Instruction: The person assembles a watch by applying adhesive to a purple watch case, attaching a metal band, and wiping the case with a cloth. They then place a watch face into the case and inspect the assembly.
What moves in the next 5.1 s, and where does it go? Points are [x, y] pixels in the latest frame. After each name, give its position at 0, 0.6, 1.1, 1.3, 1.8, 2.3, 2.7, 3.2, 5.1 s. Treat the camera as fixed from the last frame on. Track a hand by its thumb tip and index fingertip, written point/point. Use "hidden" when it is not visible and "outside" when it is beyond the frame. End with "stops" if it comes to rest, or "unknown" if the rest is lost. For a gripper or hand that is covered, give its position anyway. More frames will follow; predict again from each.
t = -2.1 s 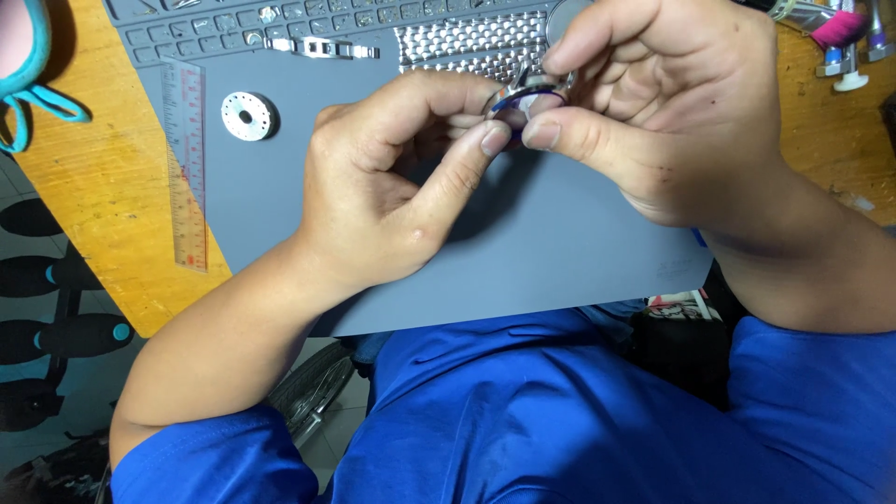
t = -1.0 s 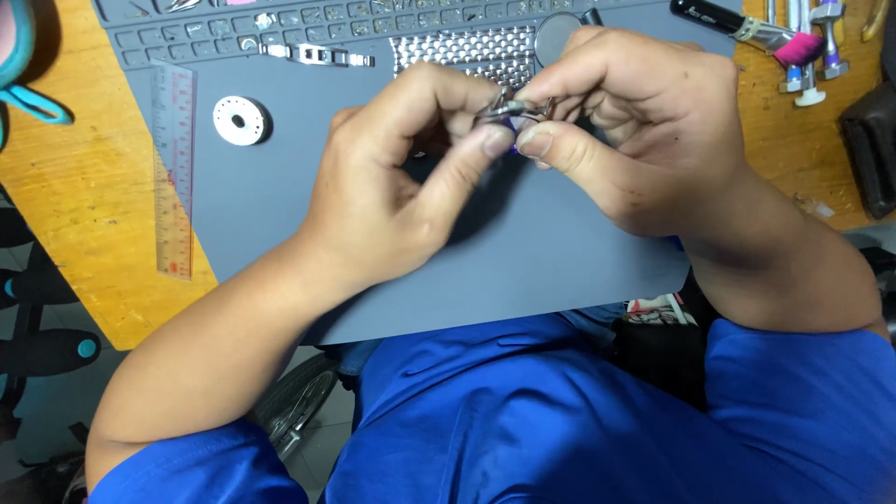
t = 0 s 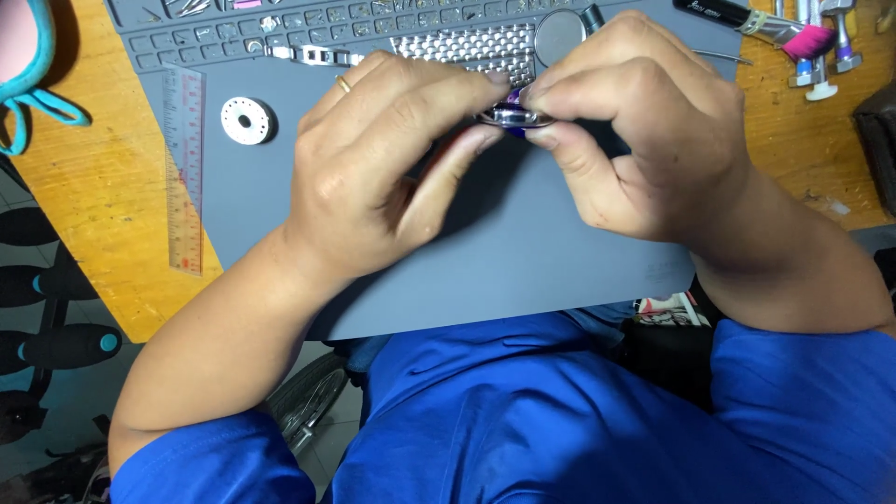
purple and silver watch case: [512, 118] [517, 155] [523, 173] [523, 171] [521, 148] [526, 155] [535, 131] [516, 124] [465, 220]
left hand: [490, 126]/[494, 91] [483, 153]/[496, 142] [483, 167]/[502, 165] [491, 167]/[500, 168] [505, 159]/[499, 145] [500, 160]/[494, 161] [502, 145]/[490, 121] [495, 146]/[473, 127] [263, 123]/[284, 130]
right hand: [535, 117]/[548, 101] [527, 132]/[533, 136] [536, 149]/[538, 155] [542, 151]/[537, 152] [534, 144]/[547, 133] [535, 154]/[545, 132] [548, 119]/[556, 93] [544, 120]/[552, 82] unknown

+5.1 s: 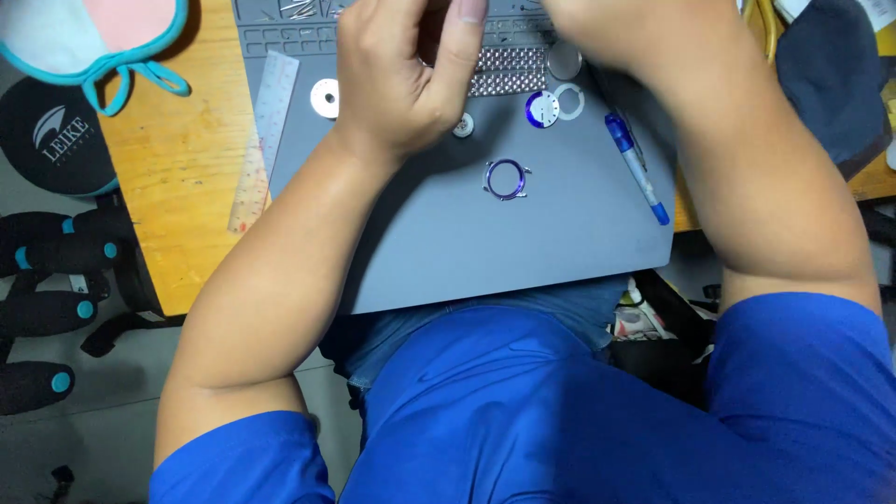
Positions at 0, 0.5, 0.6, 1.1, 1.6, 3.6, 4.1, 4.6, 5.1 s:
small blue handheld tool: hidden hidden [522, 169] [513, 187] [509, 193] [510, 188] [502, 184] [514, 179] [530, 179]

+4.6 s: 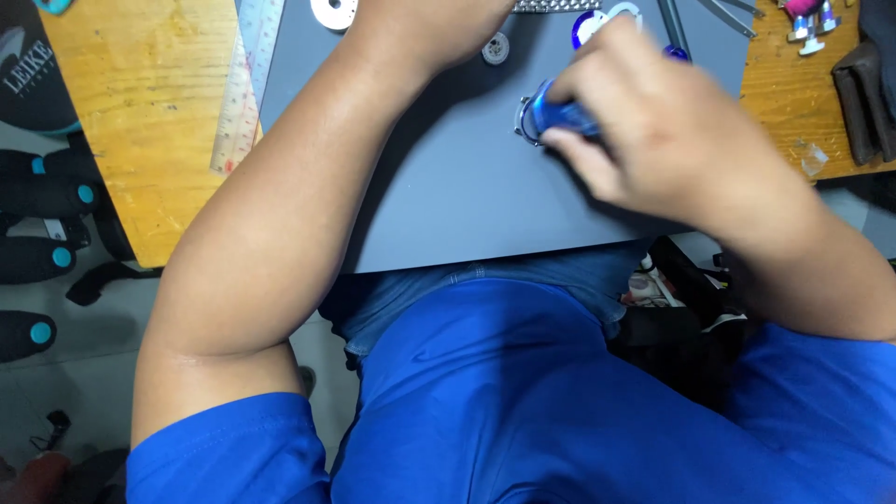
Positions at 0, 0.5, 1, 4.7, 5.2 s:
purple and silver watch case: [535, 120] [535, 120] [535, 120] [535, 120] [569, 78]
small blue handheld tool: [564, 113] [584, 114] [588, 114] hidden hidden

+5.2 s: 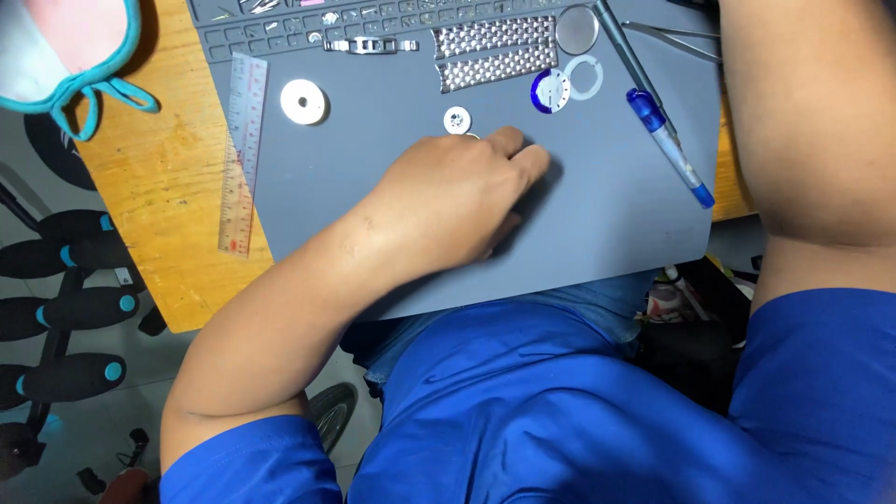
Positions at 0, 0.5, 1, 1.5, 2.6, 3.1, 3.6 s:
purple and silver watch case: [515, 170] [543, 119] [583, 45] [597, 65] [596, 59] [587, 53] [512, 25]
left hand: [502, 216]/[515, 180] [488, 188]/[505, 184] [543, 84]/[541, 74] [556, 87]/[544, 102] [571, 82]/[565, 61] [559, 72]/[546, 71] [484, 20]/[490, 30]

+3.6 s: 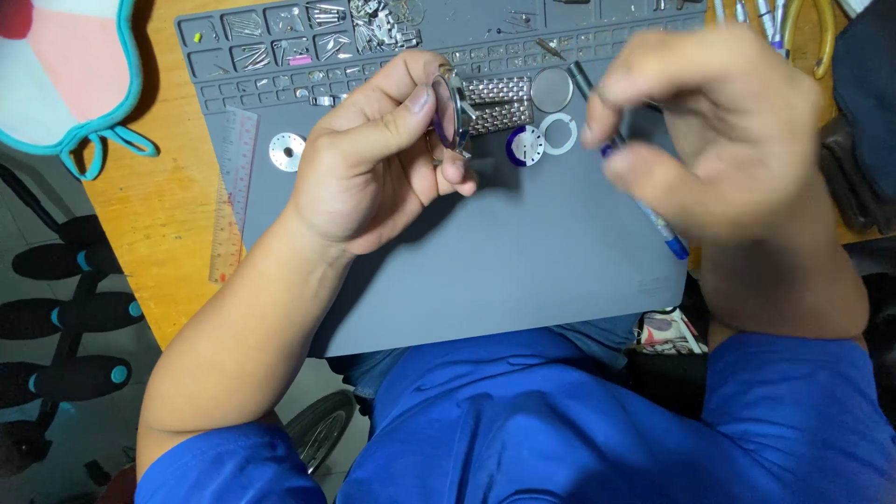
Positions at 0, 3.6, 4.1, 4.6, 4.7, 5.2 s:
purple and silver watch case: [451, 111] [495, 216] stops
small blue handheld tool: hidden [483, 247] [480, 248] [488, 266] stops
right hand: [607, 154]/[622, 84] [476, 242]/[480, 226] [471, 249]/[475, 237] [480, 259]/[483, 246] [481, 258]/[483, 246] [486, 257]/[490, 242]

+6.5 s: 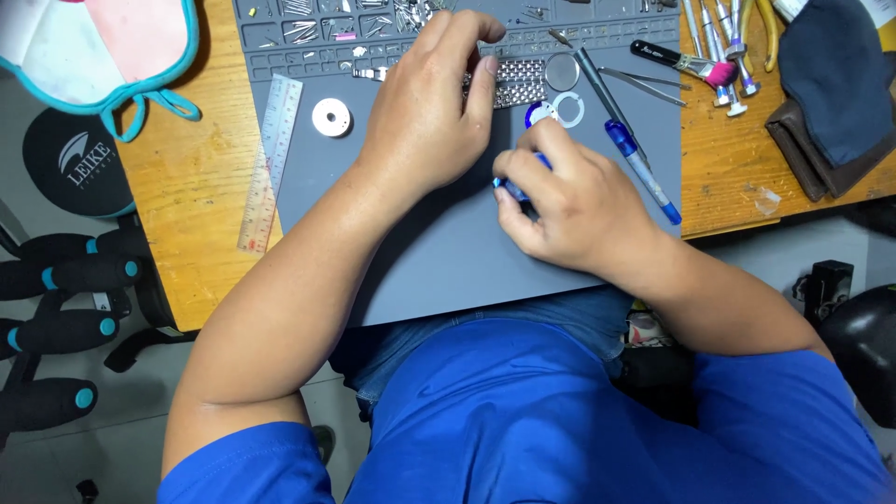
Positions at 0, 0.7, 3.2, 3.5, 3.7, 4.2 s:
small blue handheld tool: [519, 179] [531, 203] [521, 183] [538, 183] [543, 180] [539, 195]
right hand: [507, 184]/[506, 168] [519, 204]/[520, 187] [513, 181]/[515, 160] [525, 181]/[536, 169] [529, 180]/[539, 165] [528, 193]/[536, 176]

